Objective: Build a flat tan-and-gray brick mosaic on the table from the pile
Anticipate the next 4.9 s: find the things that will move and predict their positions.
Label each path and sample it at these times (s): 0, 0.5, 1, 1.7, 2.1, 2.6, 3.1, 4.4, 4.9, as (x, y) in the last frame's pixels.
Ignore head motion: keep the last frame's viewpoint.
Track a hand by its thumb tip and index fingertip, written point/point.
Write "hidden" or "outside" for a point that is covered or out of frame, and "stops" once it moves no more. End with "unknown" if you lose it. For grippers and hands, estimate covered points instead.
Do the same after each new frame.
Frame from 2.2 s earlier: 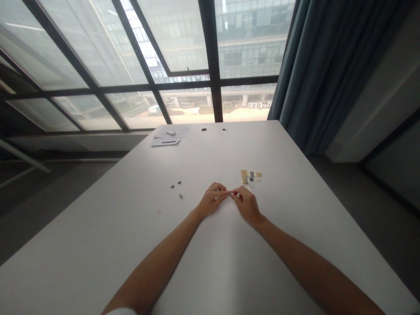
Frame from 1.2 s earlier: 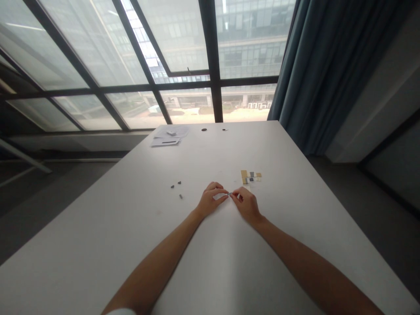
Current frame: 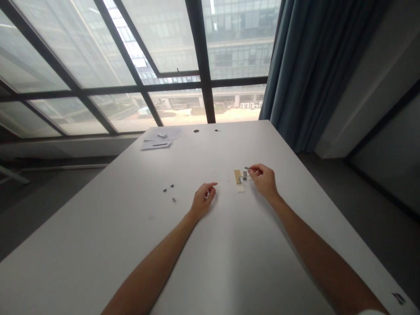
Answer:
small gray brick: (247, 168) (249, 182) stops
small gray brick: (174, 200) (174, 200) (174, 200) (174, 200) (174, 200) (174, 200) hidden (209, 188) (223, 195)
left hand: (213, 190)/(216, 185) (213, 190)/(217, 185) (214, 192)/(219, 186) (215, 192)/(219, 187) (215, 192)/(219, 188) (216, 194)/(221, 192) (201, 186)/(203, 185) (207, 189)/(209, 188) (223, 195)/(223, 198)
right hand: (250, 170)/(250, 170) (252, 184)/(251, 185) (250, 185)/(249, 184) (249, 185)/(249, 184) (251, 173)/(251, 177) (224, 208)/(225, 212) (225, 207)/(225, 211) (226, 205)/(223, 204) (228, 198)/(223, 195)

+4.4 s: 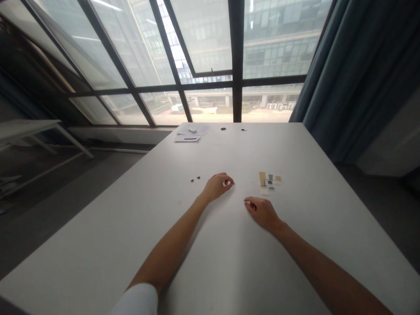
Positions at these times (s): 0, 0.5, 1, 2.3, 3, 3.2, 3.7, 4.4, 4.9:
small gray brick: (233, 184) (247, 193) stops
left hand: (231, 185)/(233, 184) (245, 194)/(245, 196) stops
right hand: (247, 203)/(244, 203) (251, 198)/(245, 194) (251, 196)/(249, 196) stops

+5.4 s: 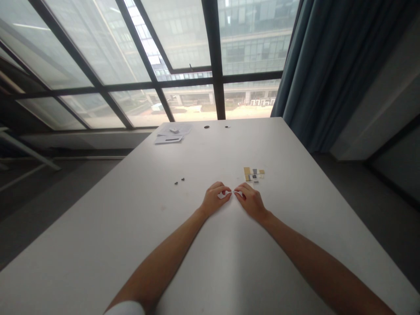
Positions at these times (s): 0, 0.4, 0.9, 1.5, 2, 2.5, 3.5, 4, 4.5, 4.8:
small gray brick: (233, 192) (233, 192) (233, 192) (234, 191) (256, 173) (260, 188) (257, 187) stops
right hand: (236, 193)/(234, 193) (237, 192)/(234, 193) (236, 192)/(234, 193) (237, 192)/(235, 192) (258, 175)/(257, 176) (264, 188)/(264, 189) (262, 188)/(260, 188) (262, 188)/(262, 189) (261, 187)/(261, 189) (259, 186)/(261, 188)

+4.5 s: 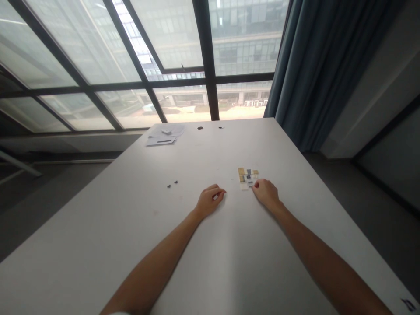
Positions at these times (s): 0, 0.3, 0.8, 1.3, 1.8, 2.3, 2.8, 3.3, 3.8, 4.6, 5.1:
right hand: (255, 187)/(255, 189) (253, 187)/(255, 188) (253, 185)/(254, 187) (253, 185)/(255, 187) (252, 185)/(255, 187) (253, 184)/(255, 187) (252, 185)/(254, 187) (235, 190)/(239, 198) (226, 205)/(229, 210) stops

